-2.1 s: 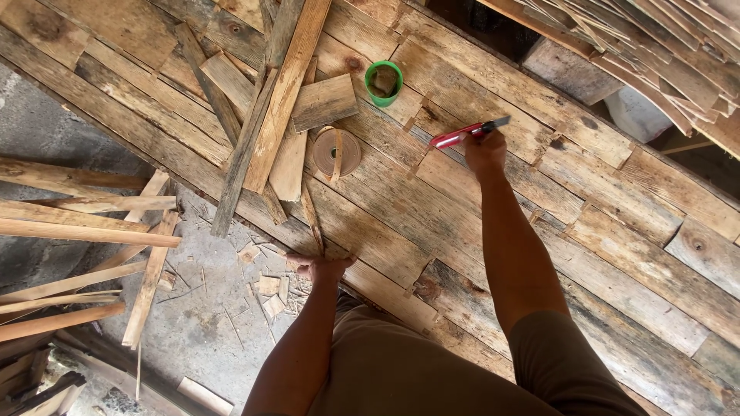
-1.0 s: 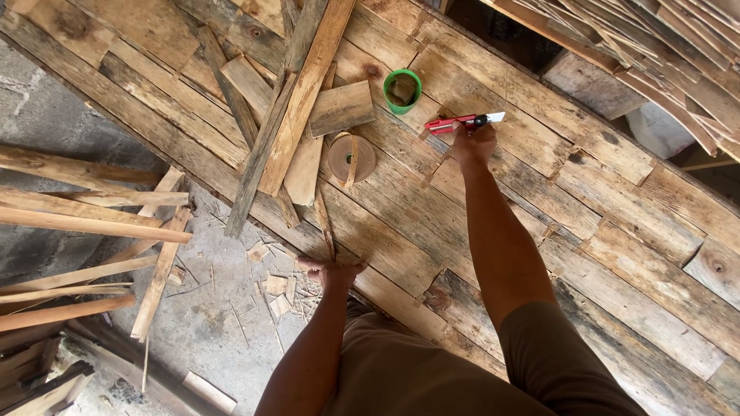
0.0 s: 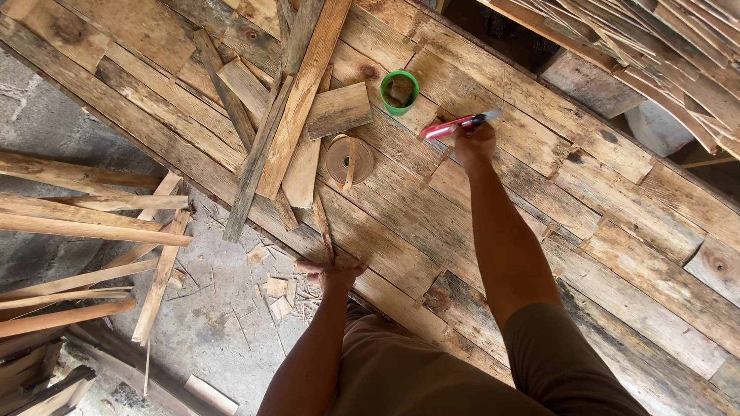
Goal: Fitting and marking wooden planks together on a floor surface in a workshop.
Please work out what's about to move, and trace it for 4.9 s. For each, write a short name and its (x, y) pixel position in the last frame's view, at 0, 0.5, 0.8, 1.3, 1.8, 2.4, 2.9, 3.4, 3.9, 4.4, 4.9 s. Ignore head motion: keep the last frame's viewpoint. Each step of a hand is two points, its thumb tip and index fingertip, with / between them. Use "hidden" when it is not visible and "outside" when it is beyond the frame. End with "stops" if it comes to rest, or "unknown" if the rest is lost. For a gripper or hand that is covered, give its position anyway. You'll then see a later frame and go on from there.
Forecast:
red utility knife: (460, 125) (467, 116) (486, 102) (476, 101) (488, 102) (461, 128) (593, 195) (587, 195) (591, 188) (589, 192) (585, 195)
left hand: (366, 261)/(301, 268) (365, 262)/(298, 267) (365, 262)/(297, 269) (368, 266)/(297, 270) (364, 269)/(295, 270) (363, 267)/(295, 266) (358, 268)/(288, 267) (355, 264)/(286, 263) (351, 266)/(282, 263) stops
right hand: (453, 126)/(462, 128) (456, 120)/(465, 124) (475, 99)/(485, 110) (471, 99)/(482, 108) (474, 102)/(486, 110) (456, 130)/(466, 132) (585, 188)/(592, 194) (574, 191)/(587, 200) (581, 182)/(590, 192) (579, 189)/(588, 198) (575, 191)/(585, 200)

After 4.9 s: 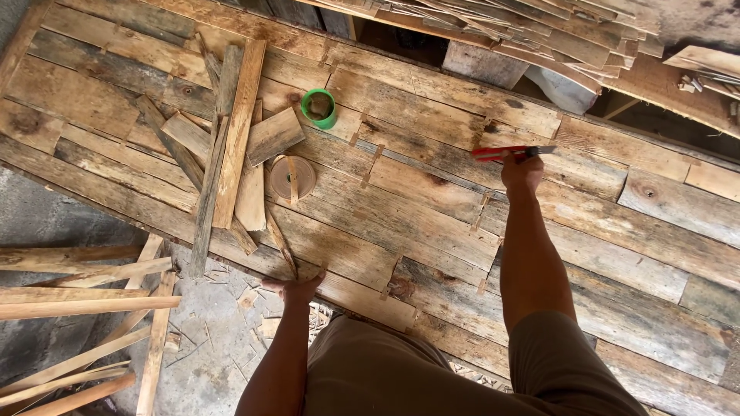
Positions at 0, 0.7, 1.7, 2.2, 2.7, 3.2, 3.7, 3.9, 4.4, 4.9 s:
red utility knife: (512, 153) (513, 156) (510, 146) (530, 122) (517, 124) (548, 178) (521, 194) (517, 196) (515, 204) (528, 207)
left hand: (324, 271)/(260, 285) (324, 273)/(260, 285) (324, 271)/(260, 286) (323, 272)/(264, 286) (325, 273)/(278, 289) (322, 273)/(259, 285) (321, 267)/(263, 286) (320, 279)/(269, 286) (323, 288)/(273, 292) (332, 293)/(279, 285)
right hand: (503, 151)/(514, 157) (504, 156)/(512, 161) (502, 146)/(507, 150) (521, 120)/(531, 124) (507, 125)/(520, 131) (542, 174)/(554, 184) (510, 192)/(517, 198) (507, 193)/(513, 199) (506, 203)/(516, 210) (520, 204)/(526, 212)

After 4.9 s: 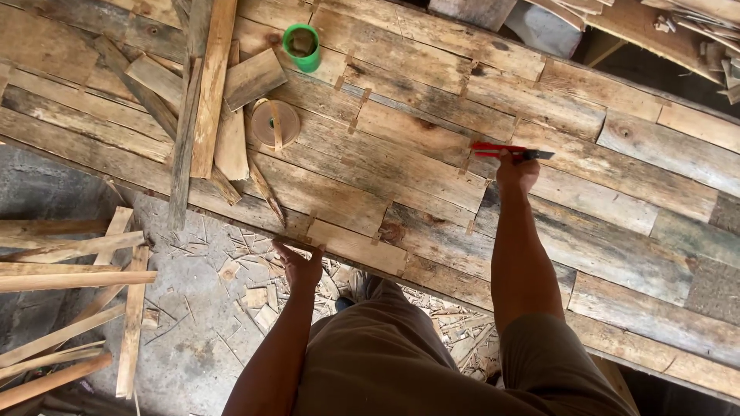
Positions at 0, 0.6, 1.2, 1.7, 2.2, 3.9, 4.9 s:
red utility knife: (511, 151) (507, 158) (505, 162) (507, 167) (503, 172) (441, 172) (430, 213)
left hand: (325, 247)/(270, 244) (329, 243)/(268, 239) (330, 252)/(276, 234) (359, 267)/(344, 230) (366, 276)/(352, 235) unknown
right hand: (504, 149)/(510, 156) (498, 156)/(502, 159) (497, 159)/(501, 165) (497, 167)/(503, 171) (495, 170)/(499, 173) (432, 177)/(441, 181) (421, 214)/(425, 217)

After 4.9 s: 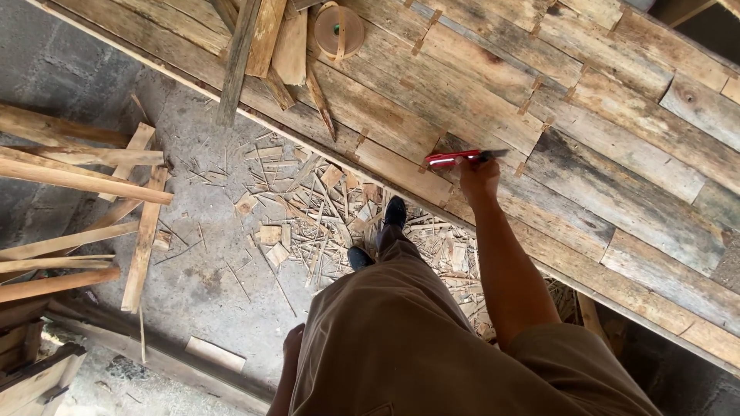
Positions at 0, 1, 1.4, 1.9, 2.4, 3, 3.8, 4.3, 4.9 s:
red utility knife: (465, 158) (454, 178) (492, 191) (498, 186) (498, 186) (492, 195) (540, 199) (535, 197) (529, 197)
left hand: (311, 322)/(314, 325) (304, 328)/(293, 328) (313, 330)/(303, 329) (327, 323)/(316, 317) (332, 326)/(321, 320) (338, 325)/(327, 320) (381, 224)/(375, 220) (393, 131)/(394, 118) (393, 128)/(400, 120)
right hand: (455, 159)/(458, 163) (452, 175)/(459, 181) (487, 185)/(495, 190) (485, 184)/(493, 189) (484, 184)/(494, 188) (477, 196)/(483, 198) (531, 205)/(541, 204) (536, 205)/(555, 203) (492, 156)/(502, 146)

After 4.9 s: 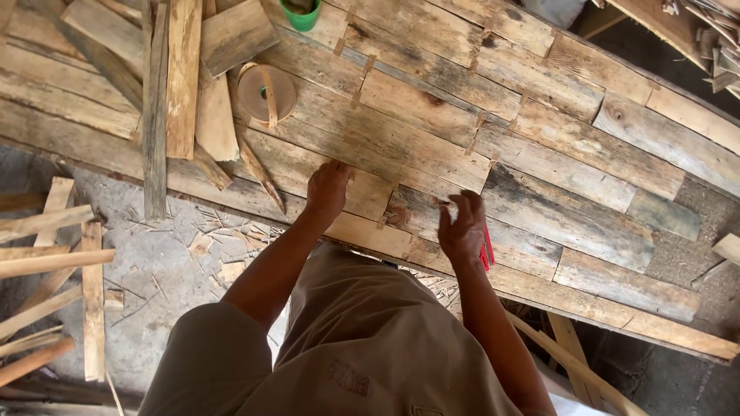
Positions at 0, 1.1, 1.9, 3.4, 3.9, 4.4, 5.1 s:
small strip of brown paper tape: hidden (323, 65) (302, 4) (315, 9) outside (308, 3) (296, 1)
left hand: (341, 180)/(347, 172) (319, 62)/(311, 48) (290, 8)/outside (310, 3)/(281, 17) outside/(272, 4) (303, 1)/outside outside
right hand: (445, 205)/(454, 196) (327, 67)/(331, 69) (314, 8)/outside (314, 3)/outside outside outside (324, 28)/outside

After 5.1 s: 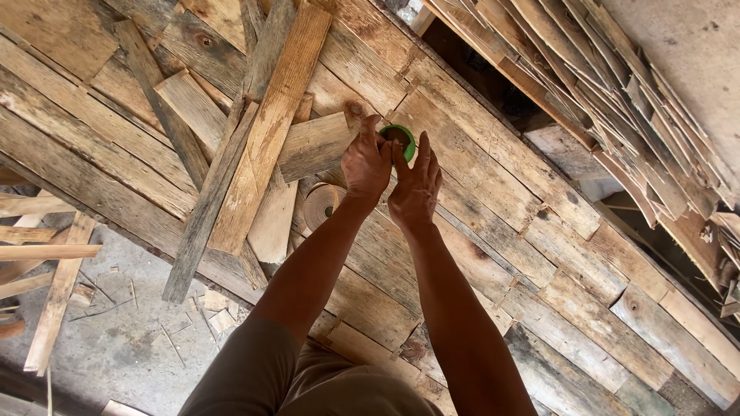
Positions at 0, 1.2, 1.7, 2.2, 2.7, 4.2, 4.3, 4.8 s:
small strip of brown paper tape: (390, 144) (426, 260) (477, 349) (621, 353) (602, 327) (592, 323) stops
left hand: (384, 140)/(374, 117) (424, 261)/(409, 241) (472, 354)/(463, 331) (462, 382)/(458, 362) stops
right hand: (409, 184)/(397, 142) (435, 264)/(433, 263) (488, 351)/(485, 349) (613, 348)/(611, 345) (604, 329)/(605, 324) (588, 327)/(593, 327) (588, 327)/(598, 325) (587, 327)/(598, 322)

